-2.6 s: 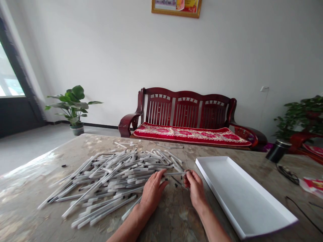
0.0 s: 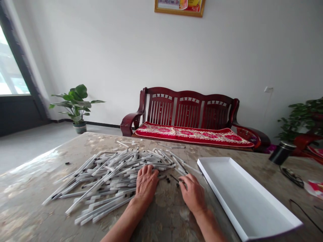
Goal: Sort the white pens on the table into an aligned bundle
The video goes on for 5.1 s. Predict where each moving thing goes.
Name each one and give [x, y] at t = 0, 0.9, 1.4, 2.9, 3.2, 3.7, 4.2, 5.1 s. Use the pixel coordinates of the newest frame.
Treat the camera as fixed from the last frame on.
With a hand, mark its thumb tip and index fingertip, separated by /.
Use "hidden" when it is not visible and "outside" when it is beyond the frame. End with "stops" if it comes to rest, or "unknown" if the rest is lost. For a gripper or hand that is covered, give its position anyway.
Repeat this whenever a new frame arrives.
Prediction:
white pen: hidden [172, 179] [171, 179] [172, 177] [170, 175] [174, 178] [162, 169] hidden
left hand: [155, 177]/[158, 176] [167, 181]/[169, 181] [167, 181]/[168, 181] [166, 181]/[169, 181] [163, 179]/[167, 179] [166, 181]/[169, 181] [157, 174]/[160, 170] [174, 183]/[172, 189]
right hand: [183, 181]/[179, 180] [179, 175]/[179, 186] [178, 176]/[177, 184] [178, 175]/[176, 177] [182, 176]/[179, 174] [180, 174]/[178, 179] unknown

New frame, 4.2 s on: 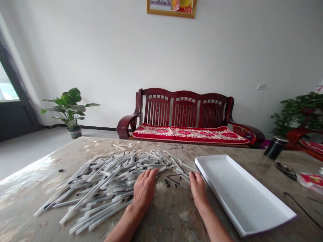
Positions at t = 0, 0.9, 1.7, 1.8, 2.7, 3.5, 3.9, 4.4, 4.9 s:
white pen: hidden [173, 181] [167, 179] [166, 180] [164, 182] [164, 184] [164, 183] [164, 182] [163, 186]
left hand: [155, 176]/[158, 171] [172, 183]/[171, 190] [163, 176]/[160, 177] [162, 174]/[161, 175] [159, 172]/[159, 175] [160, 174]/[160, 176] [159, 173]/[159, 176] [160, 172]/[160, 175] [155, 169]/[154, 173]

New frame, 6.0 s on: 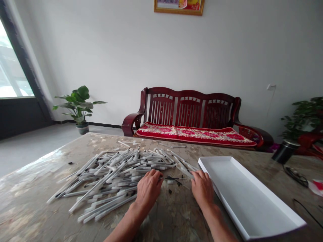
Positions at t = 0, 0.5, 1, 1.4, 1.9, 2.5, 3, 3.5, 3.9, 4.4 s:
white pen: hidden hidden hidden [169, 180] [174, 175] [166, 175] [165, 175] stops
left hand: [161, 179]/[162, 178] [149, 195]/[151, 186] [152, 189]/[156, 186] [163, 185]/[166, 185] [162, 183]/[166, 176] [165, 174]/[164, 174] [164, 173]/[162, 174] stops
right hand: [192, 179]/[188, 174] [175, 184]/[173, 177] [180, 180]/[175, 174] [174, 183]/[170, 180] [191, 171]/[188, 176] [182, 174]/[180, 182] [180, 175]/[179, 180] stops

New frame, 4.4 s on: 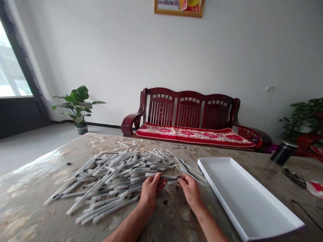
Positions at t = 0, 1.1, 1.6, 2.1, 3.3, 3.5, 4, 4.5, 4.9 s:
white pen: [161, 176] [153, 173] [161, 175] [165, 180] hidden hidden hidden hidden hidden
left hand: [161, 173]/[161, 175] [154, 169]/[153, 172] [162, 172]/[161, 175] [157, 170]/[158, 172] [153, 172]/[157, 169] [151, 173]/[152, 171] [156, 172]/[157, 171] [170, 183]/[168, 183] [169, 183]/[168, 184]
right hand: [178, 177]/[177, 179] [187, 174]/[185, 176] [186, 175]/[181, 176] [173, 183]/[172, 193] [180, 183]/[177, 177] [178, 184]/[175, 179] [186, 178]/[183, 177] unknown

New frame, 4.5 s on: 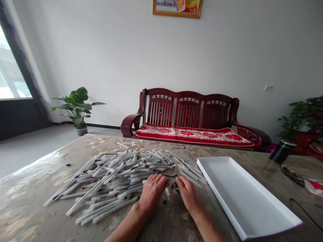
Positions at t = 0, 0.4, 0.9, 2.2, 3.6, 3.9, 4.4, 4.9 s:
white pen: [161, 180] [161, 181] [162, 181] [169, 179] [158, 170] [169, 178] [173, 181] [199, 173]
left hand: [169, 183]/[167, 183] [168, 183]/[167, 184] [167, 183]/[167, 183] [165, 182]/[166, 182] [155, 173]/[156, 172] [166, 182]/[169, 180] [166, 182]/[164, 184] [165, 183]/[168, 175]

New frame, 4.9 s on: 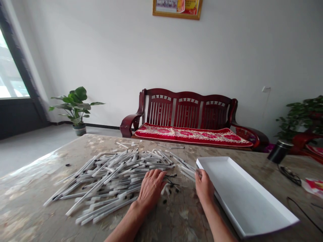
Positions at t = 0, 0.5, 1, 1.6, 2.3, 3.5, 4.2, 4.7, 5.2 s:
white pen: hidden hidden hidden [154, 174] [170, 179] [169, 179] [168, 177] [169, 177] [164, 174]
left hand: [165, 183]/[168, 175] [147, 174]/[146, 174] [147, 178]/[146, 174] [150, 175]/[149, 175] [165, 181]/[164, 181] [165, 181]/[164, 182] [162, 180]/[162, 181] [162, 180]/[162, 181] [159, 177]/[161, 175]
right hand: [196, 172]/[196, 171] [188, 180]/[185, 179] [183, 182]/[182, 181] [180, 183]/[176, 180] [178, 179]/[177, 180] [178, 178]/[176, 178] [179, 179]/[176, 175] [183, 175]/[181, 178] [190, 172]/[186, 174]

